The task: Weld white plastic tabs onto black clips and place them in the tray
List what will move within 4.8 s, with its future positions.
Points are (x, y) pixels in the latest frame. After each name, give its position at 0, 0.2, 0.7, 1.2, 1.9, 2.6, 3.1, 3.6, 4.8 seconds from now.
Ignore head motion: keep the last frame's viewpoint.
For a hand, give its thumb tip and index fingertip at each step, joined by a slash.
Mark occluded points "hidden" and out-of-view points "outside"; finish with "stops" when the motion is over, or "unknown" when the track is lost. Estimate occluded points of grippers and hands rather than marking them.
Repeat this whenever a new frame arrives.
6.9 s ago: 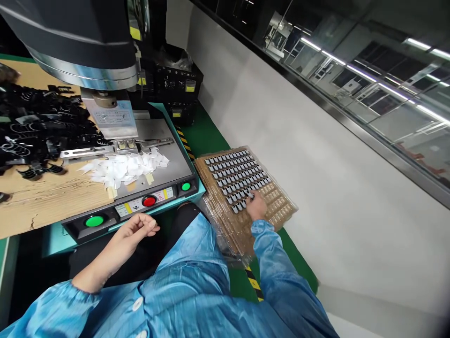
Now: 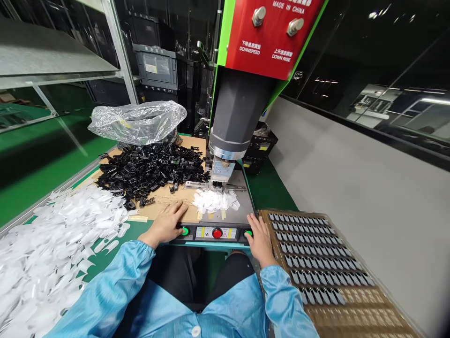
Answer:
black plastic clip: (215, 184) (215, 184) (215, 184) (215, 184) (215, 184) (215, 184) (214, 185) (215, 187) (213, 228)
black plastic clip: (220, 185) (220, 185) (220, 185) (220, 185) (220, 185) (220, 185) (224, 186) (226, 188) (224, 229)
left hand: (182, 230)/(187, 207) (182, 230)/(187, 207) (188, 226)/(187, 207) (201, 204)/(198, 192) (203, 207)/(201, 194) (203, 208)/(200, 194) (214, 189)/(214, 182) (217, 190)/(215, 187) (213, 229)/(213, 226)
right hand: (249, 231)/(247, 215) (250, 232)/(247, 216) (247, 229)/(247, 216) (233, 199)/(232, 193) (231, 198)/(230, 192) (237, 202)/(236, 201) (223, 190)/(225, 184) (224, 190)/(224, 187) (226, 230)/(226, 221)

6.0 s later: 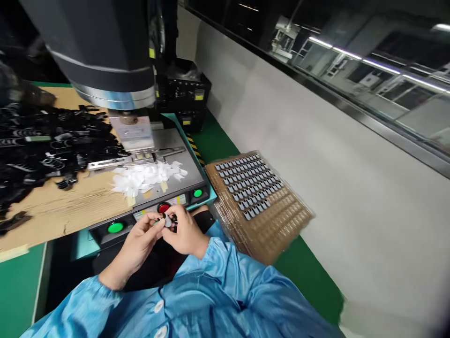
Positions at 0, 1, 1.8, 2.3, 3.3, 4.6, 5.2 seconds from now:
black plastic clip: (167, 221) (276, 204) (274, 201) stops
black plastic clip: (174, 223) (278, 203) (278, 201) stops
small white plastic tab: hidden hidden hidden hidden (167, 170) (144, 152) hidden
small white plastic tab: hidden hidden hidden hidden (188, 167) (151, 151) hidden
left hand: (164, 221)/(163, 217) (177, 242)/(178, 236) (175, 242)/(175, 233) (173, 216)/(174, 213) (166, 175)/(167, 175) (150, 160)/(146, 153) (100, 203)/(91, 190)
right hand: (166, 229)/(167, 215) (274, 204)/(276, 202) (276, 202)/(277, 197) (229, 178)/(227, 173) (192, 169)/(189, 170) (155, 160)/(147, 150) (180, 170)/(179, 157)

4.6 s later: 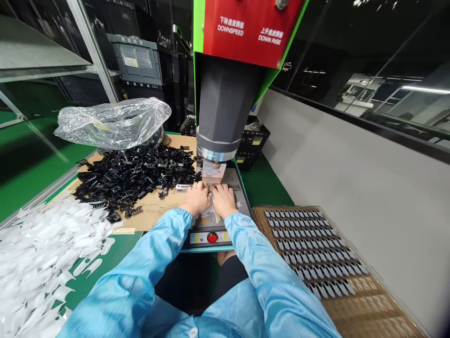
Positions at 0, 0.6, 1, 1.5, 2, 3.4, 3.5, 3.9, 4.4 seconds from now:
black plastic clip: hidden hidden hidden hidden hidden (153, 208) (154, 208) (152, 209) (191, 190)
black plastic clip: hidden hidden hidden hidden hidden (162, 191) (165, 193) (161, 196) (217, 187)
left hand: (211, 194)/(209, 188) (172, 218)/(170, 206) (181, 208)/(179, 199) (181, 202)/(180, 194) (148, 209)/(150, 202) (154, 211)/(154, 210) (154, 211)/(154, 209) (152, 212)/(155, 209) (189, 193)/(192, 189)
right hand: (214, 195)/(211, 185) (230, 208)/(232, 196) (225, 199)/(225, 190) (214, 196)/(212, 190) (163, 200)/(157, 193) (173, 196)/(166, 192) (173, 196)/(167, 193) (169, 199)/(163, 197) (218, 191)/(215, 186)

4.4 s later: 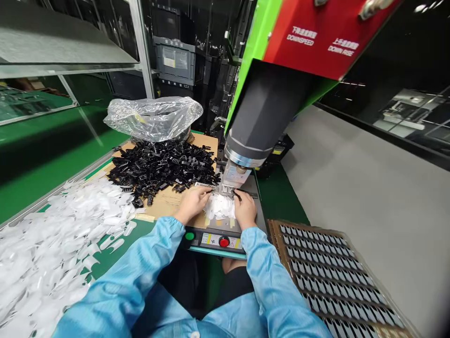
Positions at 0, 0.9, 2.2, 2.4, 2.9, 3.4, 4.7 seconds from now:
black plastic clip: (210, 192) (226, 190) hidden hidden (220, 190) (223, 188) (215, 241)
black plastic clip: (236, 193) (231, 192) hidden hidden (237, 193) (233, 190) (223, 242)
left hand: (208, 195)/(211, 191) (205, 210)/(205, 195) (224, 219)/(221, 199) (222, 213)/(219, 196) (222, 194)/(223, 185) (226, 189)/(226, 186) (218, 248)/(216, 239)
right hand: (236, 197)/(233, 192) (256, 222)/(256, 209) (230, 213)/(236, 199) (233, 213)/(238, 198) (233, 197)/(237, 188) (231, 192)/(232, 189) (220, 248)/(223, 238)

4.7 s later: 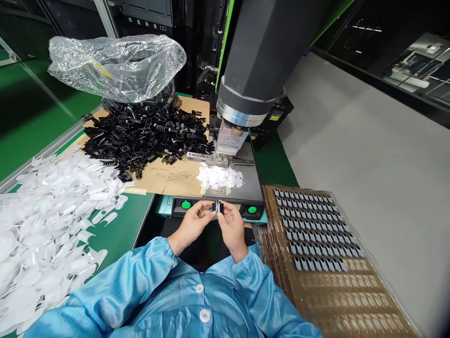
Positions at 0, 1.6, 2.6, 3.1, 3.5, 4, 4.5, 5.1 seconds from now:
black plastic clip: (214, 207) (214, 215) (363, 275) (357, 272) stops
black plastic clip: (221, 207) (230, 220) (373, 282) (367, 276) (371, 278) (361, 272) (375, 273) (375, 273)
left hand: (217, 213)/(214, 205) (213, 212)/(213, 210) (216, 229)/(215, 228) (215, 235)/(211, 234) (215, 236)/(211, 234) (218, 239)/(213, 238) (220, 211)/(219, 208) (230, 187)/(230, 181)
right hand: (218, 212)/(221, 204) (218, 225)/(221, 213) (361, 282)/(366, 278) (355, 276)/(358, 273) (363, 282)/(369, 277) (359, 276)/(359, 268) (290, 205)/(287, 199) (243, 183)/(241, 180)

